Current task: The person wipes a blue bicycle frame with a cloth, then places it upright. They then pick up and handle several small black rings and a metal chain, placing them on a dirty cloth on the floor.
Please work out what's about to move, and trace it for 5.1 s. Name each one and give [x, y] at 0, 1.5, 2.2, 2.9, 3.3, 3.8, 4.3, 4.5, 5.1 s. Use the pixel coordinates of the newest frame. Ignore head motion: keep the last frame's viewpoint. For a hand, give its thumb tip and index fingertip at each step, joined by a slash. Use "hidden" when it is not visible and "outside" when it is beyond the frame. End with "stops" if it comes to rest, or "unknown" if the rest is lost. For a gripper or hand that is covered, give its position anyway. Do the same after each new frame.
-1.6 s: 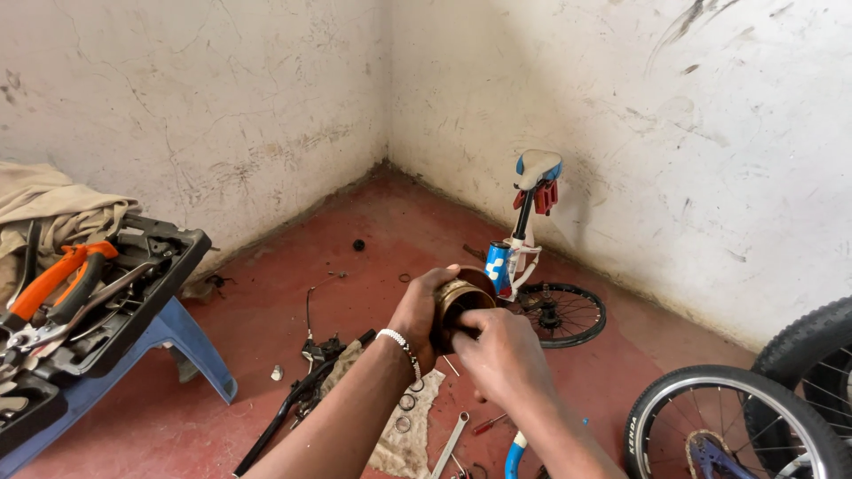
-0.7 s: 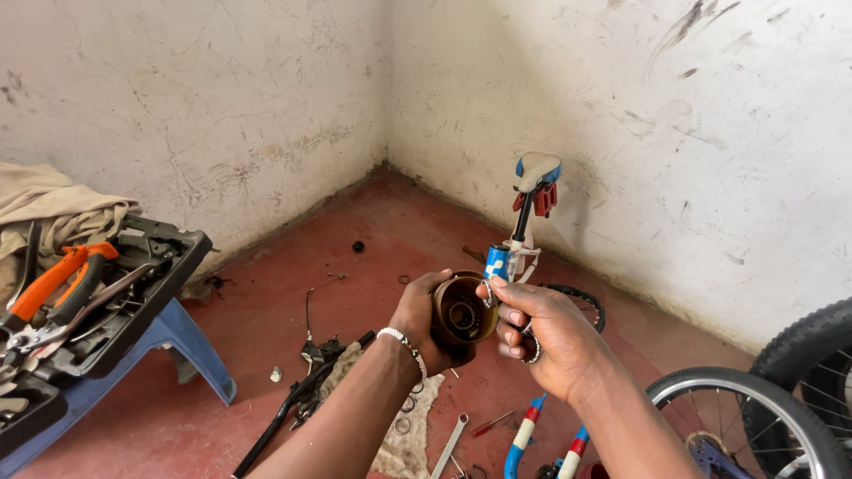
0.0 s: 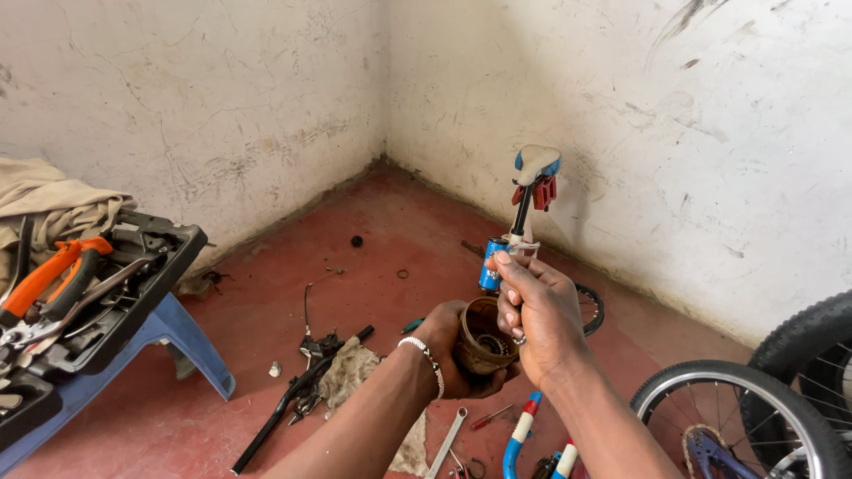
round brown tin: [485, 337] [482, 321] [480, 325] [466, 325] [474, 321] [481, 323] stops
reddish-brown tin lid: hidden [497, 292] [495, 291] [473, 293] hidden hidden hidden hidden hidden
bunch of silver ball-bearing rings: [498, 273] hidden hidden hidden [499, 291] [507, 273] [496, 298] [499, 295] [518, 286]
left hand: [493, 315]/[510, 328] [486, 280]/[489, 295] [491, 277]/[485, 301] [464, 285]/[476, 306] [447, 289]/[481, 304] [453, 289]/[490, 306] stops
right hand: [500, 255]/[488, 266] [498, 336]/[495, 335] [503, 338]/[495, 334] [490, 331]/[483, 331] [506, 286]/[492, 293] [513, 286]/[494, 281] [497, 313]/[494, 296] [493, 309]/[492, 295] [517, 292]/[499, 286]

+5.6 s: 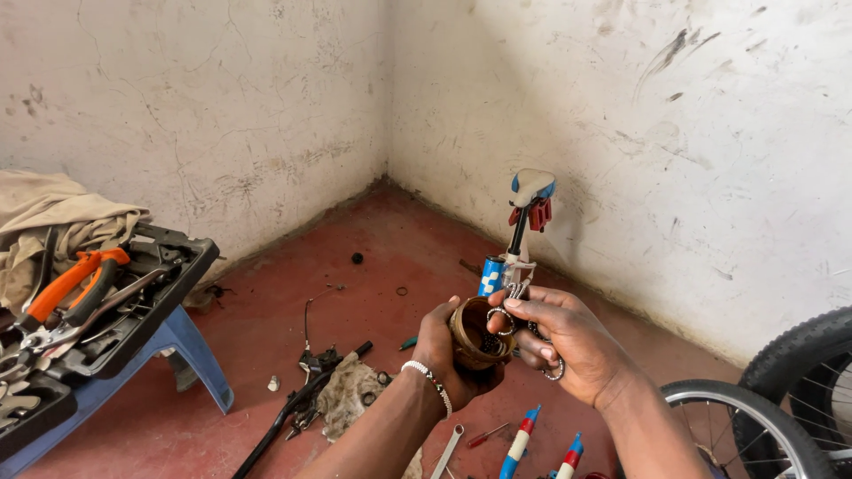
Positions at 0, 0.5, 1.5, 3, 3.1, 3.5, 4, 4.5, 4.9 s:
round brown tin: [481, 334] [474, 327] [472, 306] [417, 429] [409, 438] [365, 464] [354, 452] stops
reddish-brown tin lid: hidden [492, 364] [493, 346] [372, 402] [365, 417] [325, 454] [324, 458] stops
bunch of silver ball-bearing rings: [511, 305] [519, 298] [521, 312] [440, 411] [433, 421] [425, 435] [416, 452] [442, 449] [446, 454]
left hand: [455, 301]/[487, 314] [445, 297]/[482, 308] [439, 277]/[478, 284] [359, 398]/[357, 404] [345, 439]/[353, 425] [322, 460]/[324, 464] [341, 434]/[342, 437] [389, 443]/[397, 431] [393, 451]/[395, 426]
right hand: [508, 304]/[491, 301] [516, 298]/[502, 296] [514, 314]/[510, 311] [438, 415]/[450, 417] [432, 427]/[442, 429] [390, 467]/[397, 472] [412, 446]/[411, 456] [433, 444]/[435, 450] [437, 449]/[437, 451]

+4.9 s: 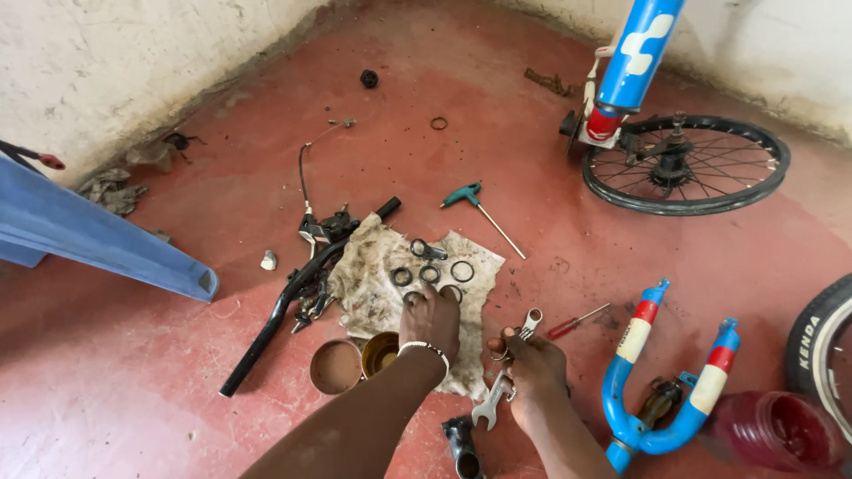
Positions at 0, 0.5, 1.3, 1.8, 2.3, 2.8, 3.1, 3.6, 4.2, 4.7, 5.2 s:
bunch of silver ball-bearing rings: [516, 339] [529, 345] [531, 346] [530, 336] [726, 183] hidden hidden hidden hidden hidden hidden
thin dark metal ring: [451, 294] [451, 294] [451, 294] [502, 281] [630, 250] hidden hidden hidden hidden hidden outside
left hand: [441, 331]/[441, 300] [440, 340]/[443, 314] [455, 359]/[446, 320] [468, 328]/[464, 314] [621, 226]/[616, 207] unknown
right hand: [504, 332]/[504, 335] [513, 340]/[514, 346] [515, 343]/[513, 343] [514, 331]/[515, 334] [717, 169]/[674, 177] unknown

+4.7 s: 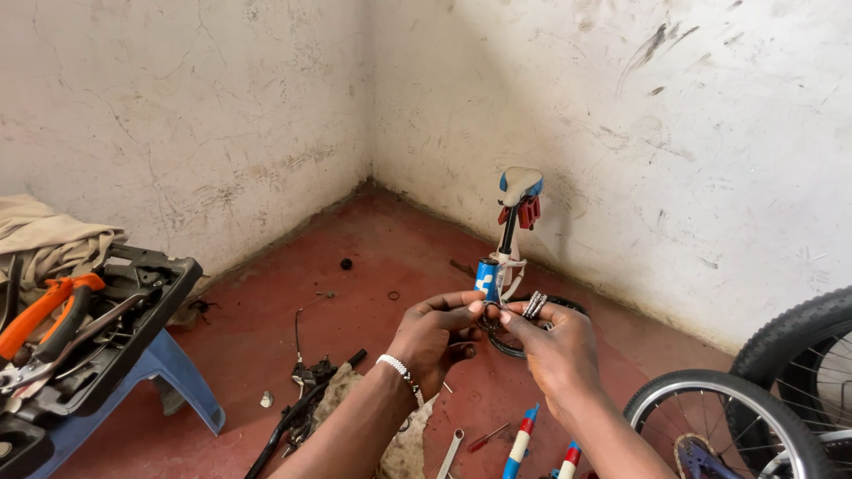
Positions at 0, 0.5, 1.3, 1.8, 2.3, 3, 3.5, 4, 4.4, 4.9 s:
bunch of silver ball-bearing rings: [534, 305] [543, 308] [537, 304] [529, 301] [515, 306] [526, 302] [569, 294] [559, 286] [559, 288] [553, 303]
thin dark metal ring: [491, 313] [495, 313] [442, 304] [449, 305] [457, 310] [461, 316] [468, 316] [477, 317] [484, 317] hidden
thin dark metal ring: hidden hidden [466, 336] [475, 336] [481, 338] [483, 342] [515, 377] [515, 368] [504, 348] hidden
left hand: [481, 306]/[482, 297] [481, 307]/[478, 300] [443, 271]/[449, 283] [453, 266]/[457, 290] [473, 283]/[473, 278] [478, 287]/[479, 288] [536, 327]/[528, 323] [520, 324]/[512, 310] [496, 294]/[496, 294] [536, 340]/[540, 321]
right hand: [502, 313]/[499, 308] [509, 310]/[513, 311] [513, 302]/[515, 313] [505, 313]/[501, 304] [502, 317]/[495, 305] [521, 302]/[511, 311] [582, 278]/[574, 290] [574, 271]/[561, 288] [571, 275]/[558, 285] [561, 290]/[550, 294]

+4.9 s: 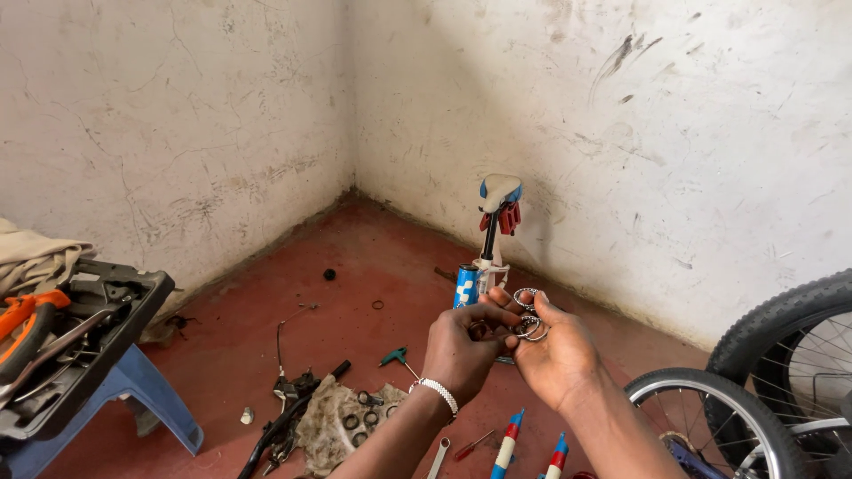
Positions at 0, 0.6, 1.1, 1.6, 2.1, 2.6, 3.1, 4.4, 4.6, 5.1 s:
left hand: [512, 343]/[516, 324] [477, 304]/[486, 301] [473, 301]/[478, 306] [469, 299]/[469, 304] [446, 308]/[452, 305] [458, 278]/[488, 311] [488, 309]/[495, 305] [500, 324]/[484, 314] [486, 318]/[472, 308] [480, 315]/[468, 307]
right hand: [536, 292]/[525, 297] [509, 297]/[504, 305] [508, 296]/[506, 303] [500, 306]/[500, 306] [499, 307]/[495, 311] [506, 308]/[505, 314] [503, 318]/[501, 315] [517, 299]/[510, 307] [522, 300]/[505, 312] [503, 308]/[499, 308]

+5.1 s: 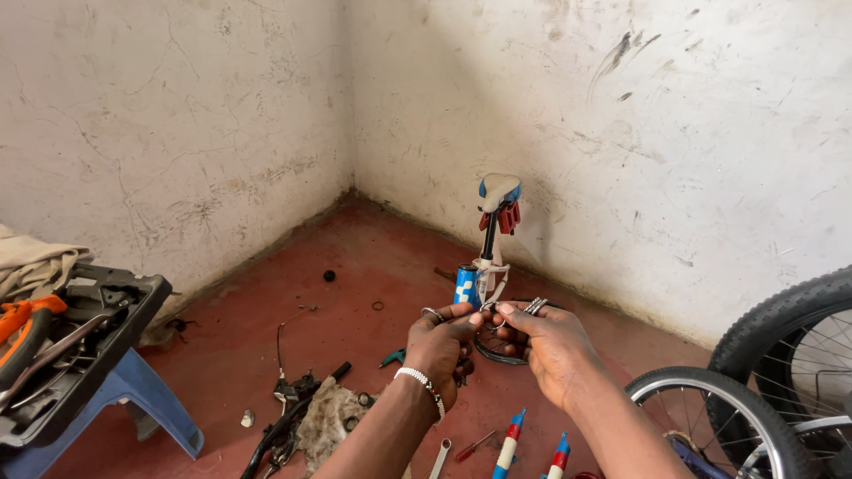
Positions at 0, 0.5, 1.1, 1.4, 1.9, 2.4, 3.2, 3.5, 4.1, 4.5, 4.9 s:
thin dark metal ring: [433, 314] [467, 319] [448, 305] [452, 304] [446, 310] hidden hidden hidden hidden hidden hidden
left hand: [478, 316]/[467, 309] [493, 318]/[492, 322] [477, 317]/[476, 312] [472, 301]/[481, 304] [482, 313]/[483, 318] [480, 309]/[481, 318] [471, 310]/[476, 311] [481, 315]/[486, 307] [471, 308]/[472, 314] stops
right hand: [502, 310]/[498, 309] [506, 310]/[504, 312] [488, 307]/[486, 313] [496, 299]/[492, 311] [497, 297]/[494, 314] [493, 302]/[491, 309] [495, 295]/[489, 298] [493, 294]/[494, 299] [509, 282]/[484, 299] [512, 286]/[487, 303] [495, 307]/[490, 311]

